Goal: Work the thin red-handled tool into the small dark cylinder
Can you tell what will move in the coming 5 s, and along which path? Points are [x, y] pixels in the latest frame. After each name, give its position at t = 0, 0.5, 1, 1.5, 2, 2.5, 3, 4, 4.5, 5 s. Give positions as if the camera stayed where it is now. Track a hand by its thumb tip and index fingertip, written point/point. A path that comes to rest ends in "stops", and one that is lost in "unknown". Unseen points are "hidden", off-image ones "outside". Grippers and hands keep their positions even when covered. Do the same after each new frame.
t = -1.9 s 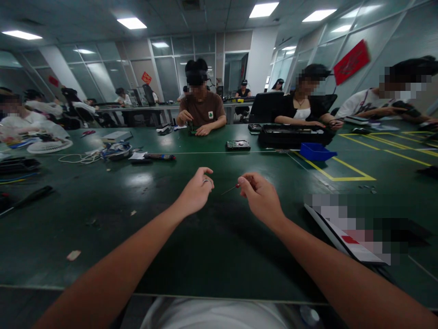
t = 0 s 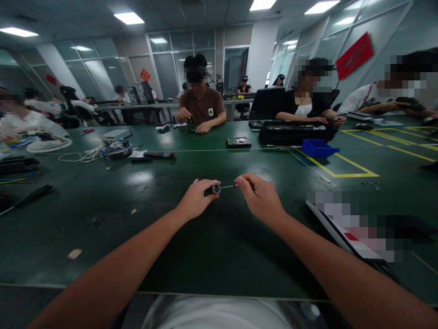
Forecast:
right hand: [238, 180]/[234, 184] [241, 179]/[237, 174] [248, 169]/[246, 174] [238, 175]/[239, 182] [239, 179]/[235, 185] [239, 180]/[237, 176] [248, 170]/[246, 176] [236, 177]/[240, 185] [239, 178]/[234, 183] [240, 179]/[238, 176]

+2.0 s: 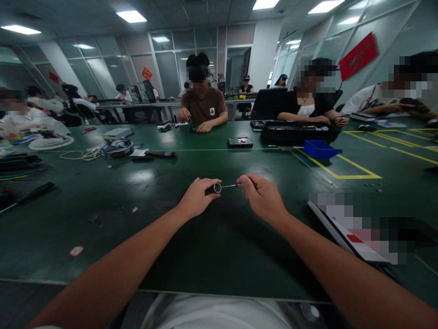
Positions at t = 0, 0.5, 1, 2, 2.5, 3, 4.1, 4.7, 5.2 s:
right hand: [241, 179]/[237, 184] [241, 180]/[239, 176] [250, 169]/[248, 176] [238, 177]/[242, 185] [241, 178]/[236, 183] [242, 179]/[240, 176] [246, 173]/[243, 177] [240, 176]/[240, 182] [244, 178]/[237, 178]

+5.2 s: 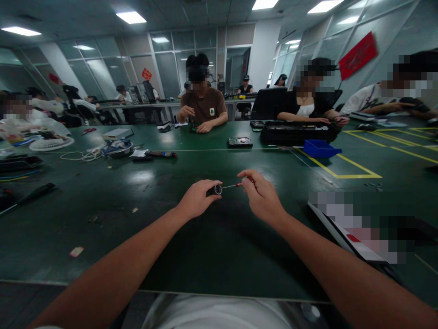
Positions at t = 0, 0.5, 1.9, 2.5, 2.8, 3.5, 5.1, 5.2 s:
thin red-handled screwdriver: [237, 185] [238, 184] [238, 182] [243, 179] [248, 172] [251, 172] [245, 177] [245, 177]
small dark cylinder with silver rim: [216, 190] [215, 189] [215, 187] [215, 187] [213, 184] hidden [83, 183] [83, 183]
left hand: [220, 196]/[223, 184] [219, 196]/[222, 184] [218, 194]/[223, 181] [219, 194]/[222, 180] [219, 188]/[219, 180] [237, 194]/[235, 192] [82, 178]/[85, 172] [82, 178]/[85, 172]
right hand: [244, 178]/[237, 178] [243, 178]/[237, 177] [242, 173]/[240, 177] [250, 171]/[246, 175] [258, 169]/[253, 169] [261, 168]/[256, 168] [253, 172]/[249, 172] [253, 172]/[248, 173]

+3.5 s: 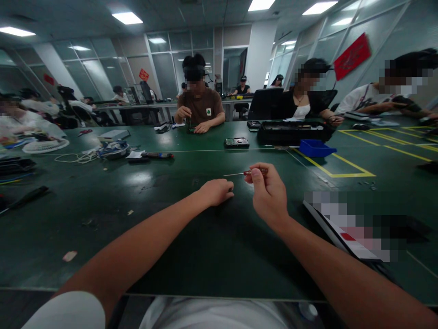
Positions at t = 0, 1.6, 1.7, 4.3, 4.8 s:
thin red-handled screwdriver: [245, 173] [239, 178] [239, 177] [234, 188] [236, 185]
small dark cylinder with silver rim: hidden hidden hidden [86, 183] [177, 174]
left hand: [233, 195]/[232, 193] [76, 181]/[79, 175] [76, 181]/[79, 175] [86, 180]/[90, 177] [178, 174]/[184, 172]
right hand: [255, 169]/[250, 169] [248, 172]/[243, 173] [247, 172]/[243, 173] [234, 179]/[233, 185] [238, 177]/[235, 179]

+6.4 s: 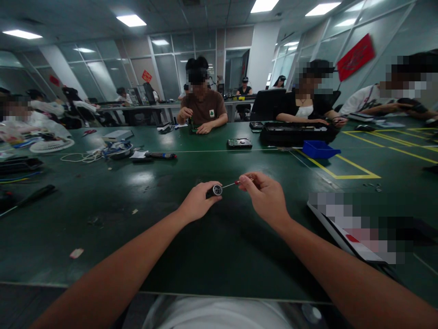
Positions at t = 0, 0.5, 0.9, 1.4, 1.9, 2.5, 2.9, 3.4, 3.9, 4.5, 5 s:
right hand: [240, 176]/[238, 181] [237, 183]/[234, 186] [241, 181]/[235, 181] [241, 181]/[236, 182] [249, 170]/[246, 178] [243, 175]/[241, 177] [243, 175]/[241, 178] [239, 181]/[236, 186] [242, 178]/[235, 178] [248, 171]/[245, 179] [242, 175]/[240, 179]

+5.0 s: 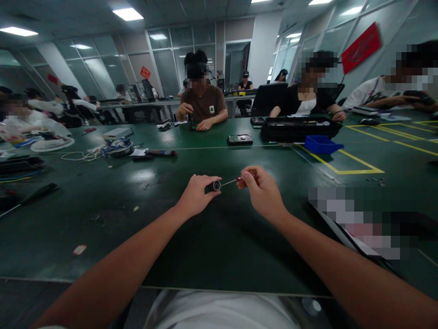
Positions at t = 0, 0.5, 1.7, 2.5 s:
thin red-handled screwdriver: [238, 179] [237, 180] [242, 179] [249, 171]
left hand: [219, 192]/[222, 180] [219, 192]/[221, 181] [219, 194]/[220, 182] [230, 193]/[224, 189]
right hand: [243, 170]/[241, 174] [241, 174]/[239, 177] [248, 171]/[246, 175] [259, 167]/[255, 168]

